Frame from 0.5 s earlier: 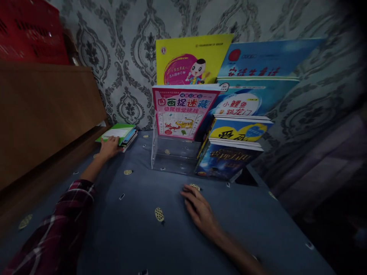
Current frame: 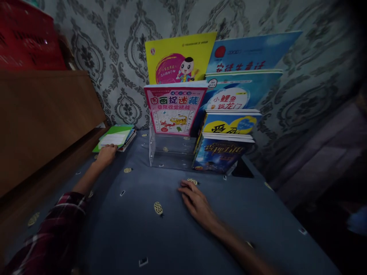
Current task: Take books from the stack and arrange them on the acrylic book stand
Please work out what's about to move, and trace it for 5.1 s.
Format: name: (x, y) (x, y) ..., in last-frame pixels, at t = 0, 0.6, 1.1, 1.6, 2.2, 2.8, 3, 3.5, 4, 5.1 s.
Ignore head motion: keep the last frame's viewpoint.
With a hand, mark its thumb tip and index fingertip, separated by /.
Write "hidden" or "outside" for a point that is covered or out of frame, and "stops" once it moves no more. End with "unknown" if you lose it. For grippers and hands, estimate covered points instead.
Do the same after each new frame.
green picture puzzle book: (114, 138) (120, 176) (120, 179) (135, 200) (157, 210) (153, 208) (153, 207) (157, 207) (158, 202) (162, 202)
left hand: (113, 151)/(117, 149) (101, 195)/(109, 187) (122, 170)/(120, 164) (138, 190)/(141, 178) (152, 198)/(155, 188) (133, 194)/(138, 186) (134, 194)/(138, 186) (135, 194)/(138, 186) (148, 189)/(151, 183) (172, 204)/(186, 206)
right hand: (183, 194)/(175, 190) (183, 195)/(175, 192) (183, 196)/(174, 192) (182, 197)/(173, 193) (173, 205)/(169, 192) (133, 209)/(135, 188) (141, 209)/(144, 188) (170, 208)/(169, 188) (182, 189)/(176, 176) (186, 190)/(176, 178)

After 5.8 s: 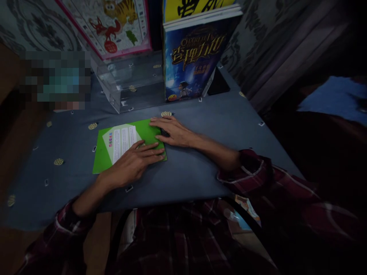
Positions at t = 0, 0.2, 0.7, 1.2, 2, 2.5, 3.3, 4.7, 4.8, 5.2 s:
green picture puzzle book: (130, 145) (130, 146) (130, 145) (131, 147) (133, 147) (132, 146) (131, 146) (128, 144) (127, 142) (124, 141)
left hand: (145, 162)/(167, 159) (148, 164)/(165, 159) (151, 170)/(165, 162) (95, 140)/(103, 132) (94, 141)/(102, 131) (95, 141)/(103, 132) (107, 143)/(104, 133) (125, 163)/(129, 158) (125, 161)/(129, 158) (102, 153)/(93, 142)
right hand: (156, 136)/(146, 125) (156, 140)/(146, 126) (160, 156)/(150, 139) (156, 157)/(147, 143) (105, 150)/(100, 147) (105, 176)/(97, 174) (110, 176)/(106, 170) (154, 163)/(143, 153) (155, 158)/(143, 152) (152, 150)/(141, 148)

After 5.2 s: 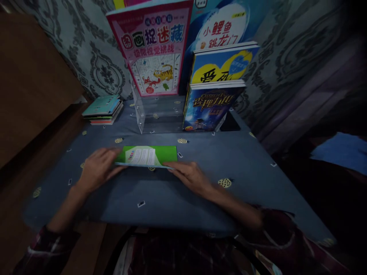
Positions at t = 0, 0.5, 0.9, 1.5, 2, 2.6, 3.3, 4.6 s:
green picture puzzle book: (146, 157) (139, 145) (148, 158) (138, 162) (138, 158) (140, 158) (142, 166) (143, 158)
left hand: (126, 164)/(122, 153) (123, 140)/(129, 142) (135, 137)/(135, 141) (142, 142)/(141, 141) (163, 160)/(159, 158) (162, 157)/(162, 159) (134, 159)/(134, 154) (152, 187)/(155, 177)
right hand: (169, 169)/(159, 166) (166, 167)/(156, 164) (170, 162)/(165, 162) (169, 150)/(167, 152) (173, 150)/(167, 151) (174, 148)/(168, 148) (168, 160)/(161, 159) (159, 160)/(155, 154)

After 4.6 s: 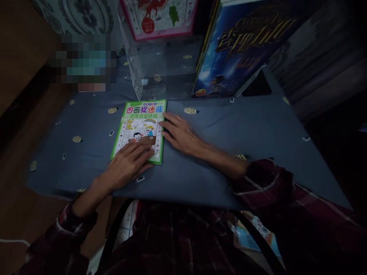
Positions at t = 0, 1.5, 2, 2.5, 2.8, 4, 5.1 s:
left hand: (152, 163)/(155, 153) (128, 111)/(134, 107) (128, 113)/(134, 108) (139, 119)/(144, 115) (147, 141)/(161, 139) (119, 143)/(124, 134) (128, 123)/(127, 118)
right hand: (161, 133)/(155, 126) (131, 122)/(131, 111) (143, 124)/(148, 108) (156, 116)/(154, 107) (155, 117)/(153, 107) (117, 161)/(115, 140) (157, 143)/(154, 127)

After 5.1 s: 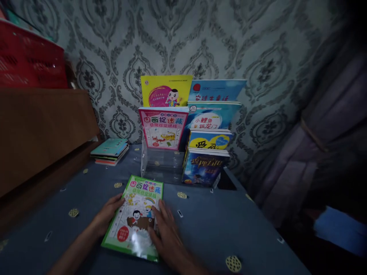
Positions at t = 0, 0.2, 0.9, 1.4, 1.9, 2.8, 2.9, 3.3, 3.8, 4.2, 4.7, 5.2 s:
green picture puzzle book: (138, 214) (137, 215) (150, 187) (153, 196) (152, 192) (152, 170) (153, 165) (159, 147) (162, 126) stops
left hand: (130, 201)/(128, 193) (129, 202)/(129, 193) (129, 187)/(134, 179) (133, 191)/(137, 187) (134, 190)/(137, 184) (139, 157)/(137, 156) (139, 152)/(138, 151) (144, 139)/(143, 138) (146, 128)/(146, 125) (145, 132)/(146, 128) (146, 134)/(147, 129) (146, 135)/(148, 129)
right hand: (151, 228)/(150, 207) (155, 219)/(157, 199) (169, 191)/(165, 188) (171, 203)/(168, 193) (171, 199)/(168, 190) (173, 169)/(171, 158) (174, 162)/(173, 152) (177, 146)/(177, 136) (177, 130)/(176, 125) (177, 135)/(183, 119) (175, 139)/(182, 125) (175, 139)/(183, 124)

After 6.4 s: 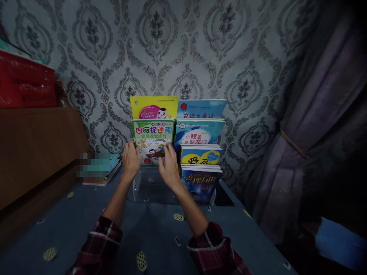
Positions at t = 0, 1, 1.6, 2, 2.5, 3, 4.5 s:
left hand: (137, 146)/(138, 145) (137, 148)/(138, 144) (137, 149)/(138, 146) (137, 150)/(138, 147) (135, 152)/(137, 148) (112, 170)/(108, 164) (102, 175)/(101, 173)
right hand: (161, 158)/(162, 144) (160, 159)/(160, 147) (161, 159)/(159, 148) (162, 160)/(159, 149) (163, 163)/(159, 153) (149, 218)/(138, 208) (145, 234)/(139, 229)

